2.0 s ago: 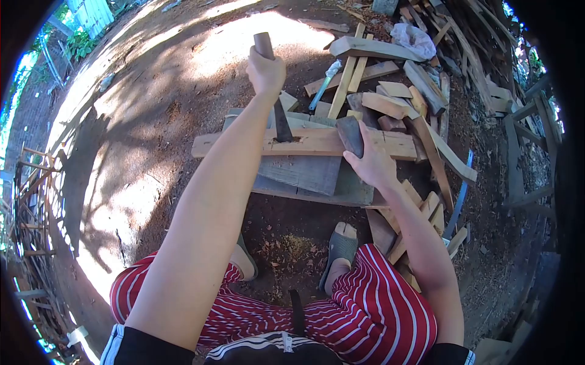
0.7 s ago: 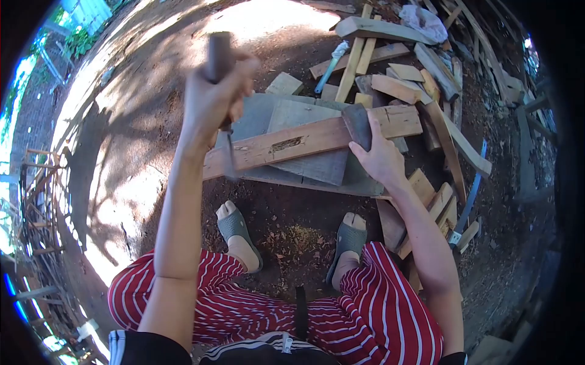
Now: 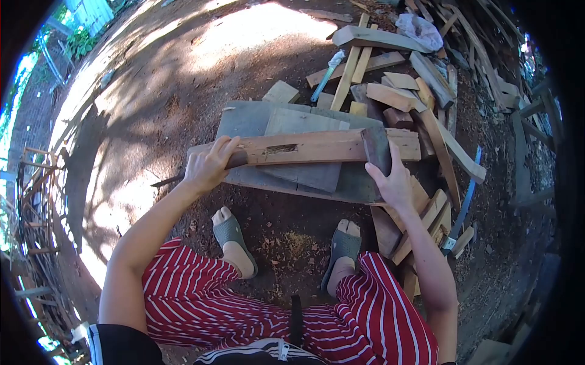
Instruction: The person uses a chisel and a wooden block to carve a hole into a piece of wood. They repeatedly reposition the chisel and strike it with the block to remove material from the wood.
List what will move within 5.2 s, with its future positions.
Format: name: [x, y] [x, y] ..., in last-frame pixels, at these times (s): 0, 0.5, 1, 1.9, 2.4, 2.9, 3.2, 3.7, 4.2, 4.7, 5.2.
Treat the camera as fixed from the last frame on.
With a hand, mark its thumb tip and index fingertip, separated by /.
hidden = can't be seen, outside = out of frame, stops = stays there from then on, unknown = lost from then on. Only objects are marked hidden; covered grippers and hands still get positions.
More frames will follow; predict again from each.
wood-handled chisel: [199, 171] [204, 115] [219, 147] [209, 152] [230, 92] [253, 104] [251, 107] [257, 116] [280, 180] [243, 127] [254, 122]
dark wooden block: [377, 151] [389, 134] [379, 136] [365, 129] [333, 144] stops
long wooden plank with a slot: [306, 147] [293, 119] [302, 117] [308, 150] [301, 149] stops
left hand: [226, 168]/[236, 138] [226, 135]/[227, 120] [248, 167]/[240, 147] [242, 160]/[244, 123] [238, 41]/[227, 53] [265, 67]/[254, 80] [265, 72]/[257, 84] [280, 92]/[269, 101] [326, 166]/[309, 169] [265, 99]/[259, 112] [275, 96]/[266, 108]
right hand: [368, 166]/[388, 140] [380, 148]/[402, 120] [369, 149]/[390, 122] [361, 147]/[375, 121] [333, 165]/[346, 134] stops

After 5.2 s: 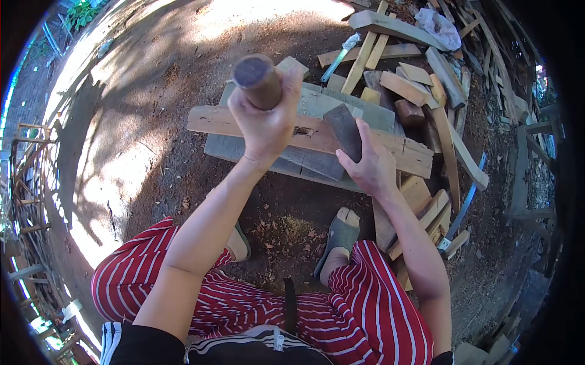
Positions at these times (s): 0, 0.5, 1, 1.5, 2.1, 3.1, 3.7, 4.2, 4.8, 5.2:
wood-handled chisel: [268, 99] [301, 139] [283, 139] [232, 149] [239, 102] [282, 123] [288, 151] [224, 124] [268, 76] [279, 66]
dark wooden block: [345, 132] [481, 94] [286, 160] [344, 129] [351, 136] [446, 86] [302, 162] [349, 140] stops
left hand: [296, 71]/[284, 84] [340, 124]/[318, 131] [320, 128]/[306, 117] [244, 126]/[241, 132] [233, 63]/[227, 82] [315, 103]/[299, 116] [318, 141]/[306, 138] [193, 94]/[198, 108] [259, 17]/[270, 35] [288, 5]/[292, 37]
right hand: [341, 153]/[357, 121] [436, 127]/[448, 67] [299, 217]/[324, 65] [336, 163]/[363, 94] [347, 157]/[365, 121] [399, 151]/[456, 47] [310, 227]/[336, 86] [345, 163]/[362, 122] stops

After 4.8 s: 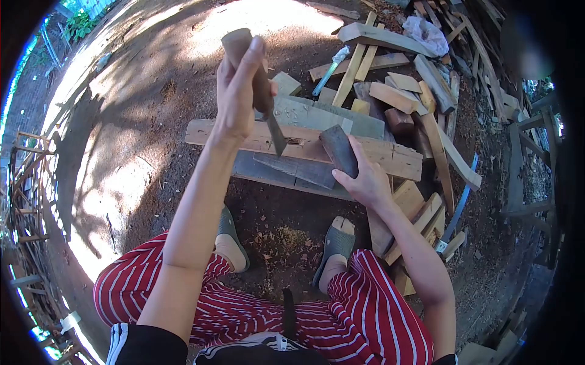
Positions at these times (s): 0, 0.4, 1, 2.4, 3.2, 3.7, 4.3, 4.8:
wood-handled chisel: [261, 93] [271, 83] [269, 100] [272, 83] [252, 100] [255, 101] [261, 101] [255, 115]
dark wooden block: [339, 152] [340, 152] [339, 151] [356, 150] [355, 152] [355, 152] [355, 153] [361, 133]
left hand: [252, 39]/[262, 54] [277, 28]/[282, 55] [291, 69]/[281, 71] [282, 45]/[274, 49] [234, 57]/[243, 64] [276, 66]/[239, 55] [265, 63]/[257, 72] [270, 89]/[259, 92]
right hand: [337, 174]/[351, 134] [337, 173]/[351, 134] [337, 173]/[351, 133] [353, 171]/[370, 135] [352, 174]/[370, 139] [352, 174]/[370, 139] [352, 173]/[370, 139] [355, 152]/[376, 110]

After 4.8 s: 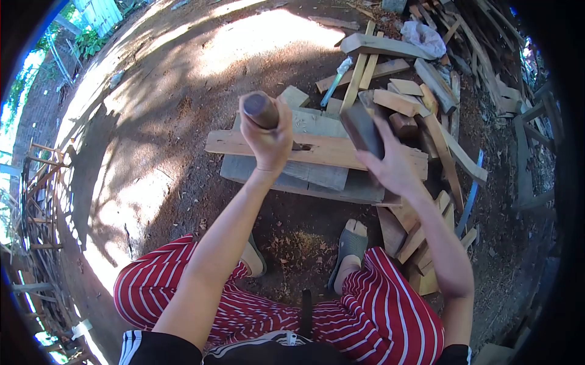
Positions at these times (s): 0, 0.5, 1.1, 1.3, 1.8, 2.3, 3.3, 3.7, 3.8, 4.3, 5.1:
wood-handled chisel: [269, 123] [279, 153] [290, 189] [293, 192] [255, 116] [271, 100] [282, 107] [294, 103] [290, 101] [296, 98] [297, 85]
dark wooden block: [364, 135] [232, 67] [352, 124] [360, 148] [356, 151] [356, 151] [357, 152] [357, 151] [369, 129] [319, 27] [348, 154]
left hand: [281, 100]/[271, 103] [307, 129]/[291, 123] [308, 174]/[298, 178] [316, 188]/[304, 189] [248, 84]/[242, 94] [255, 57]/[264, 63] [276, 78]/[286, 88] [320, 84]/[306, 89] [315, 78]/[303, 85] [318, 76]/[308, 73] [310, 50]/[304, 54]
right hand: [359, 153]/[376, 113] [269, 175]/[256, 53] [347, 159]/[363, 99] [356, 163]/[370, 126] [355, 171]/[369, 138] [355, 172]/[368, 138] [354, 172]/[369, 139] [357, 164]/[371, 132] [363, 142]/[376, 112] [284, 67]/[304, 45] [348, 174]/[365, 150]

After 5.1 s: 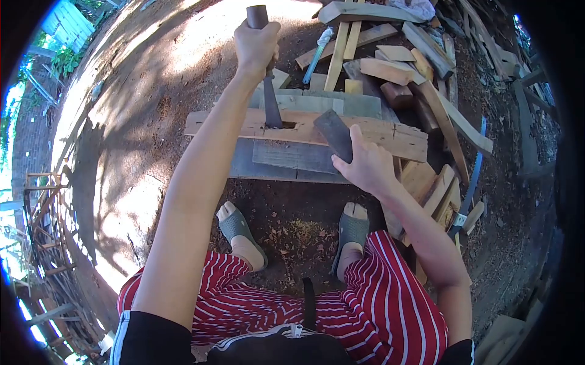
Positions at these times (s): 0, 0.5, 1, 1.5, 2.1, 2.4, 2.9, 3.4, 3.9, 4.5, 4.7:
wood-handled chisel: [266, 68] [244, 86] [269, 86] [279, 78] [288, 72] [287, 71] [261, 81] [206, 119] [236, 83] [245, 92] [251, 91]
dark wooden block: [335, 136] [335, 136] [341, 126] outside [350, 11] [348, 135] stops
left hand: [274, 27]/[268, 32] [242, 43]/[237, 56] [286, 55]/[276, 60] [298, 52]/[287, 49] [307, 42]/[296, 36] [305, 37]/[295, 39] [271, 46]/[265, 57] [166, 95]/[161, 103] [251, 43]/[229, 46] [240, 43]/[223, 49] [252, 40]/[240, 50]
right hand: [337, 159]/[355, 130] [338, 159]/[355, 132] [342, 139]/[360, 115] [247, 54]/[268, 3] [329, 38]/[337, 9] [345, 153]/[366, 128] [347, 158]/[367, 137] [345, 158]/[367, 135] stops

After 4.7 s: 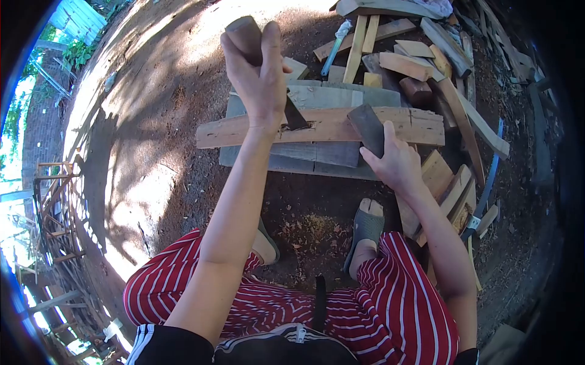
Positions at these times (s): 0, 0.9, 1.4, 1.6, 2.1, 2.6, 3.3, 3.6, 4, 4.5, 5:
wood-handled chisel: [270, 78] [271, 93] [299, 114] [309, 122] [310, 174] [233, 84] [256, 89] [261, 82] [266, 88] [263, 96] [274, 96]
dark wooden block: [367, 130] [364, 49] [249, 121] [326, 68] [372, 121] [374, 127] [371, 124] [372, 124] [360, 5] [204, 76] [310, 12]
left hand: [272, 25]/[258, 35] [285, 61]/[270, 64] [305, 81]/[295, 75] [340, 120]/[321, 101] [354, 163]/[337, 165] [238, 51]/[228, 59] [269, 57]/[261, 66] [272, 49]/[265, 59] [282, 64]/[271, 67] [288, 76]/[279, 71] [293, 77]/[287, 73]
right hand: [366, 151]/[388, 126] [357, 88]/[382, 33] [281, 159]/[296, 82] [307, 197]/[346, 82] [369, 140]/[387, 118] [369, 146]/[390, 128] [368, 144]/[390, 127] [368, 144]/[389, 126] [343, 54]/outside [210, 114]/[245, 14] [203, 105]/[265, 15]

